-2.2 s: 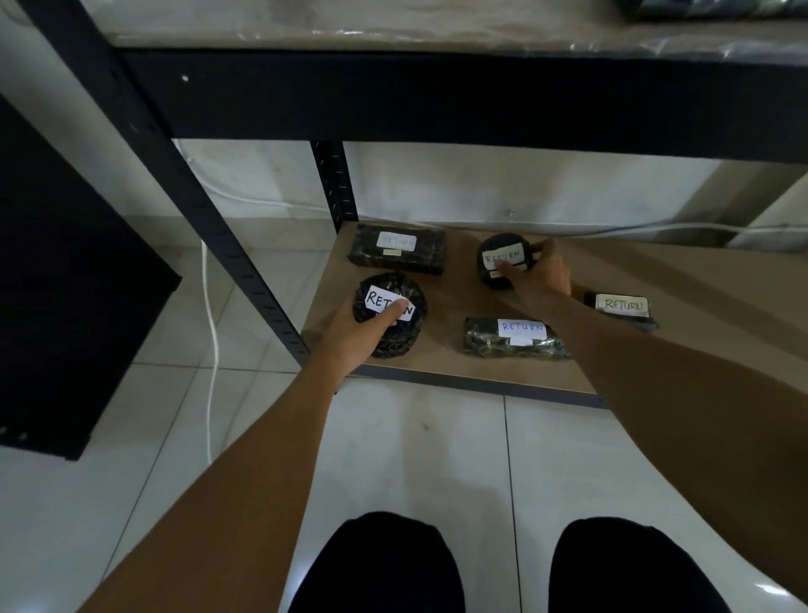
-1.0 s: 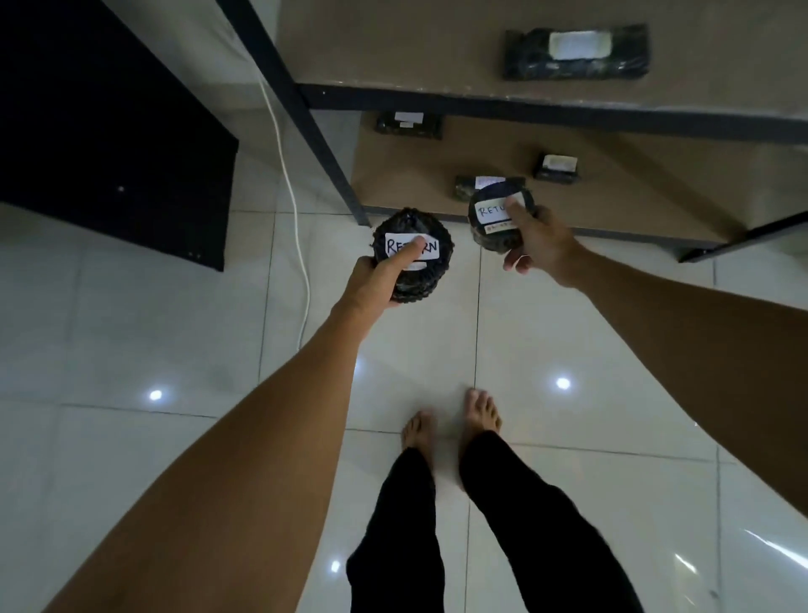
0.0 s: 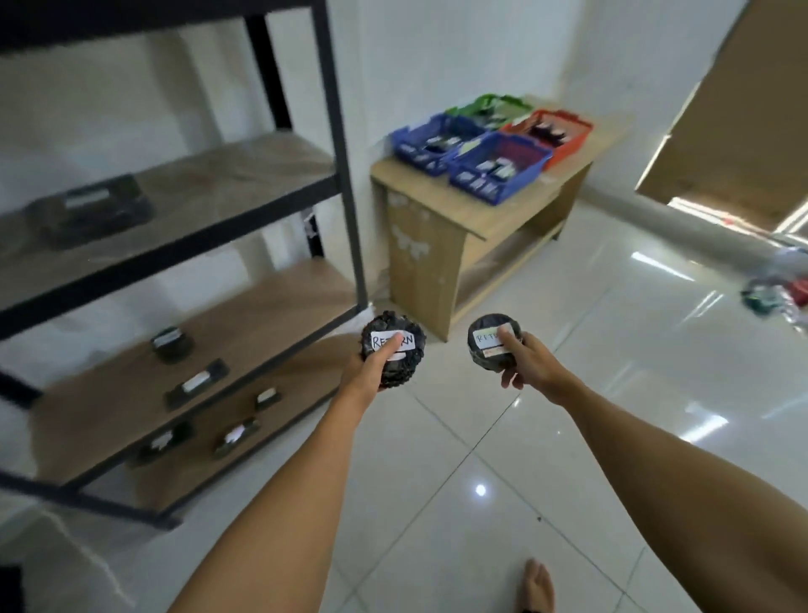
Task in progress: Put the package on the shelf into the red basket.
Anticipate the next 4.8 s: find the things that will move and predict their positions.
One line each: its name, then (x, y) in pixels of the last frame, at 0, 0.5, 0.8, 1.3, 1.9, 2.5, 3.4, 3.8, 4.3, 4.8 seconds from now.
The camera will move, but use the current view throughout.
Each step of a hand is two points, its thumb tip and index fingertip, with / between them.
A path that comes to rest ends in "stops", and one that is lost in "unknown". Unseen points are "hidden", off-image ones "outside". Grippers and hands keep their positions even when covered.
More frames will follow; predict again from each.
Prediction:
large round black package: (393, 349) (587, 239) (610, 189) (614, 121) (583, 99) (551, 122) (546, 139) stops
small round black package: (494, 341) (678, 228) (703, 173) (680, 108) (621, 88) (567, 110) (559, 137) stops
left hand: (403, 338)/(400, 342) (590, 232)/(574, 245) (618, 176)/(588, 202) (619, 110)/(596, 131) (587, 83)/(553, 123) (553, 116)/(529, 133) (547, 133)/(522, 147) (549, 137)/(534, 144) (548, 138)/(536, 145) (533, 105)/(517, 113)
right hand: (499, 328)/(491, 359) (676, 220)/(660, 249) (703, 166)/(689, 192) (678, 108)/(669, 126) (612, 89)/(608, 106) (560, 117)/(561, 124) (555, 140)/(546, 142) (559, 143)/(544, 146) (558, 144)/(542, 148) (543, 99)/(533, 108)

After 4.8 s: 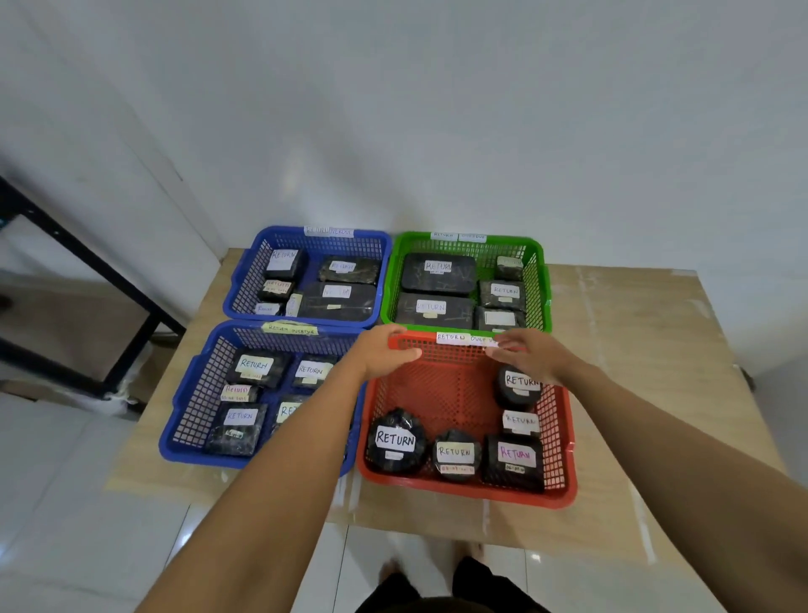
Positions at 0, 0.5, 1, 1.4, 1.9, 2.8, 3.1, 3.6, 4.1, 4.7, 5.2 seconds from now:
left hand: (421, 353)/(409, 336) (389, 412)/(383, 369) (220, 603)/(215, 513) outside outside outside outside outside outside (33, 341)/(44, 340) (38, 349)/(36, 343)
right hand: (486, 350)/(494, 342) (458, 411)/(497, 364) outside/(325, 521) outside outside outside outside outside (7, 399)/(37, 387) (39, 390)/(60, 380) (63, 386)/(72, 383)

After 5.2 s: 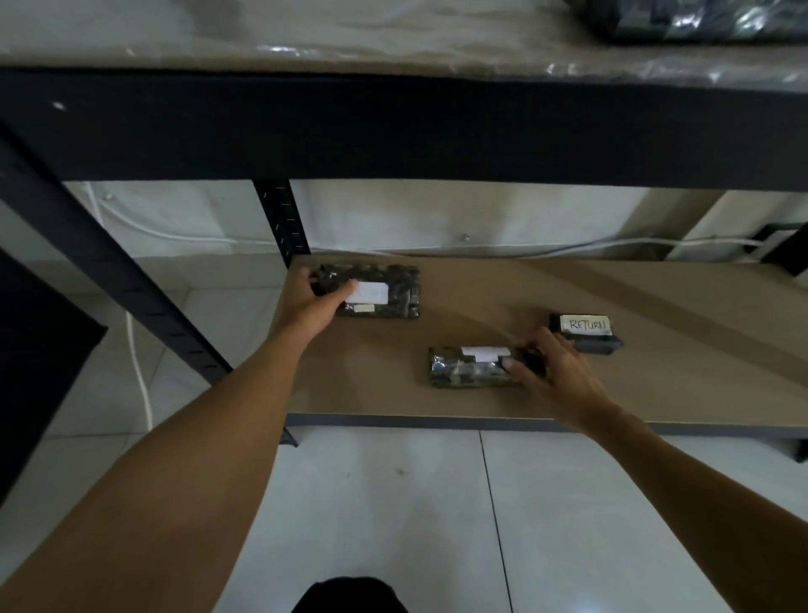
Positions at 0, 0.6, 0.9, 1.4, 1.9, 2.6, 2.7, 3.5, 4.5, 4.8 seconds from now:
flat rectangular black package: (367, 291) (360, 302) (353, 294) (369, 337) hidden hidden hidden hidden hidden hidden
long narrow black package: (485, 367) (484, 368) (490, 366) (506, 443) hidden hidden hidden hidden hidden hidden
left hand: (357, 283)/(332, 273) (362, 294)/(340, 276) (350, 287)/(339, 281) (372, 319)/(353, 324) unknown
right hand: (505, 364)/(516, 355) (500, 395)/(518, 368) (509, 388)/(506, 365) (533, 390)/(536, 433) unknown

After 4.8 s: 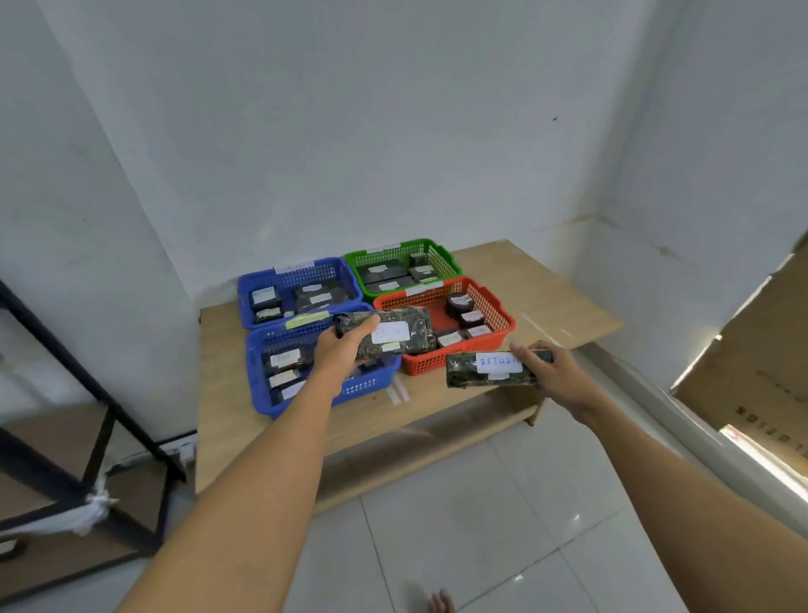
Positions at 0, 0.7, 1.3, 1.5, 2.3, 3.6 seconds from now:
flat rectangular black package: (388, 334) (410, 260) (386, 264) (389, 268) (413, 287) (416, 312)
long narrow black package: (497, 368) (464, 279) (423, 307) (421, 315) stops
left hand: (380, 315)/(373, 329) (407, 247)/(396, 260) (381, 256)/(375, 265) (384, 260)/(379, 269) (409, 268)/(392, 285) (411, 320)/(411, 307)
right hand: (511, 344)/(515, 362) (465, 277)/(473, 292) (422, 311)/(429, 318) (421, 320)/(429, 328) (434, 283)/(432, 290) (434, 324)/(445, 322)

